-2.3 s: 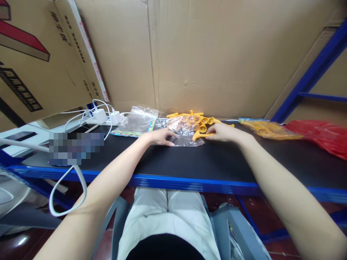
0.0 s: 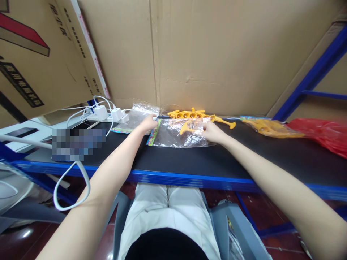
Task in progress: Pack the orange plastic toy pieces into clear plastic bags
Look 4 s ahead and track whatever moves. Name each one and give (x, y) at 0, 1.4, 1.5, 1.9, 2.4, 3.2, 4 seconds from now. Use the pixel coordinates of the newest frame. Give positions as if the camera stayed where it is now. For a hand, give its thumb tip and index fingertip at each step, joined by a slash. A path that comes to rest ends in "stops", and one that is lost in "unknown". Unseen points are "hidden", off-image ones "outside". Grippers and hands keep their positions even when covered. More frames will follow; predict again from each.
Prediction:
orange plastic toy piece: (192, 131) (178, 135) (178, 135) (177, 135) (176, 136) (174, 136) (172, 139)
left hand: (159, 124)/(159, 115) (168, 127)/(166, 116) (169, 126)/(166, 116) (169, 128)/(169, 118) (169, 126)/(168, 116) (176, 128)/(179, 116) (174, 129)/(174, 120)
right hand: (194, 133)/(197, 135) (191, 136)/(189, 135) (191, 137)/(188, 134) (190, 138)/(189, 138) (189, 138)/(184, 136) (191, 138)/(184, 136) (225, 125)/(228, 126)

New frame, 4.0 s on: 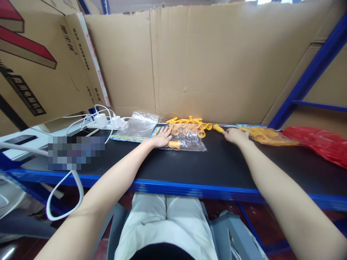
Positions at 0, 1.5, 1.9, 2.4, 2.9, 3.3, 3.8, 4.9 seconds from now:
clear plastic bag with colorful header: (179, 139) (179, 139) (179, 139) (181, 143) (183, 144) (185, 144) stops
orange plastic toy piece: (169, 144) (169, 144) (169, 144) (169, 144) (169, 144) (174, 151) (178, 151) hidden
orange plastic toy piece: (223, 131) (221, 140) (216, 139) (195, 140) (189, 139) (186, 140) (184, 141) (181, 140)
left hand: (172, 136)/(172, 128) (173, 140)/(171, 132) (173, 141)/(171, 133) (175, 141)/(174, 132) (178, 142)/(176, 131) (180, 134)/(180, 129) (179, 130)/(182, 127) unknown
right hand: (223, 132)/(226, 133) (224, 142)/(227, 141) (218, 142)/(219, 140) (197, 143)/(195, 142) (191, 144)/(186, 140) (188, 142)/(183, 140) (186, 142)/(183, 141) (188, 141)/(190, 140)

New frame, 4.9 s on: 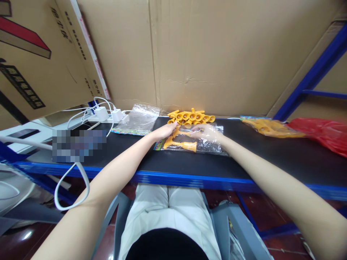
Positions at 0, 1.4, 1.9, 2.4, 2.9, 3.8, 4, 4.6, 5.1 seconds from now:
clear plastic bag with colorful header: (190, 138) (188, 137) (187, 138) (180, 136) stops
orange plastic toy piece: hidden (175, 143) (167, 141) stops
orange plastic toy piece: (183, 133) (179, 131) (171, 128) stops
orange plastic toy piece: hidden hidden hidden (207, 121) (207, 121) (208, 120) (213, 118) (212, 130) (201, 135)
right hand: (190, 134)/(192, 133) (190, 138)/(188, 140) (190, 139)/(184, 133) (213, 119)/(213, 117) (209, 128)/(202, 122) (211, 126)/(205, 123) (210, 121)/(210, 116) (208, 134)/(202, 128) (206, 138)/(205, 137)

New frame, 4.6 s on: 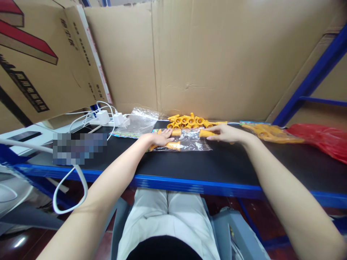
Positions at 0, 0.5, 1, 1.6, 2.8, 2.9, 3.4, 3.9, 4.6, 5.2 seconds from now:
orange plastic toy piece: (166, 145) (166, 145) (166, 145) (171, 151) (174, 148) (174, 148) (175, 149) (173, 148) (171, 148) (171, 144)
orange plastic toy piece: (171, 132) (171, 132) (171, 132) (176, 138) (179, 139) (179, 138) (180, 140) (180, 140) (179, 138) hidden
orange plastic toy piece: (211, 134) (201, 139) (200, 134) (199, 136) (186, 133) (185, 133) (185, 135) (182, 133) (181, 132) (180, 131)
left hand: (175, 139)/(174, 130) (175, 138)/(173, 130) (178, 136)/(176, 130) (181, 142)/(178, 136) (175, 125)/(176, 123) (174, 124)/(175, 123) (178, 132)/(176, 127) (180, 137)/(178, 139) (179, 143)/(175, 143) (177, 140)/(173, 140)
right hand: (208, 139)/(202, 132) (206, 142)/(206, 142) (205, 137)/(208, 139) (206, 140)/(208, 141) (195, 133)/(200, 132) (195, 134)/(199, 135) (196, 134)/(200, 135) (191, 140)/(192, 138) (200, 132)/(197, 126) (209, 131)/(208, 122)

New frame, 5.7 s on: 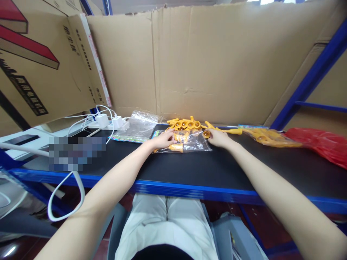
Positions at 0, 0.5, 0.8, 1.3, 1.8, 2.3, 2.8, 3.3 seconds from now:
orange plastic toy piece: (208, 134) (207, 136) (210, 135) (213, 133) (209, 140) (205, 143) (200, 141) (196, 141)
right hand: (210, 138)/(204, 131) (212, 137)/(208, 135) (214, 136)/(210, 135) (217, 135)/(213, 133) (213, 142)/(210, 142) (207, 145)/(205, 146) (202, 145)/(199, 143) (200, 144)/(193, 137)

